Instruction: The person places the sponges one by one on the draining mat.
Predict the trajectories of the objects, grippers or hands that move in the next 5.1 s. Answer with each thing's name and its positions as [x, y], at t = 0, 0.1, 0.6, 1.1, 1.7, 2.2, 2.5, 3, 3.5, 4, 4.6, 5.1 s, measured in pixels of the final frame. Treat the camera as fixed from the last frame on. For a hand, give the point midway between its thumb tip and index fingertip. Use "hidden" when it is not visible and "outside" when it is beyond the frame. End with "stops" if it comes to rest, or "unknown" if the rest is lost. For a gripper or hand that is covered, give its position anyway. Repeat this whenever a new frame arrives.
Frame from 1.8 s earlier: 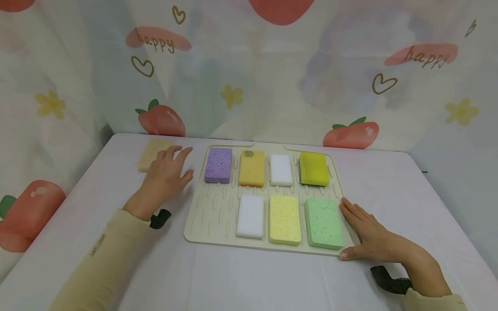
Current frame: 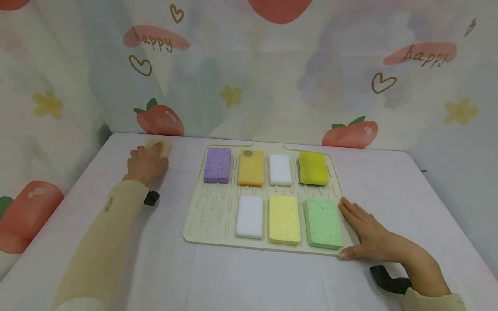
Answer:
beige sponge: [155, 154] [155, 154] [155, 154] [155, 154] [158, 155] [163, 158] [167, 162] [171, 168] [176, 177] [182, 181] [193, 191] [206, 201]
left hand: [173, 154] [172, 154] [171, 154] [171, 151] [173, 154] [179, 153] [183, 156] [187, 157] [192, 167] [198, 170] [210, 179] [225, 189]

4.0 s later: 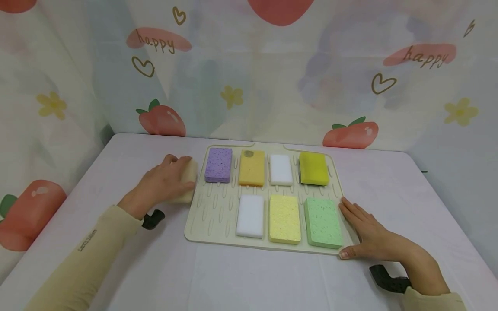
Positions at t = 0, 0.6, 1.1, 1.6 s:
beige sponge: [184, 181] [195, 190] [207, 200] [216, 205]
left hand: [200, 170] [211, 179] [226, 188] [236, 195]

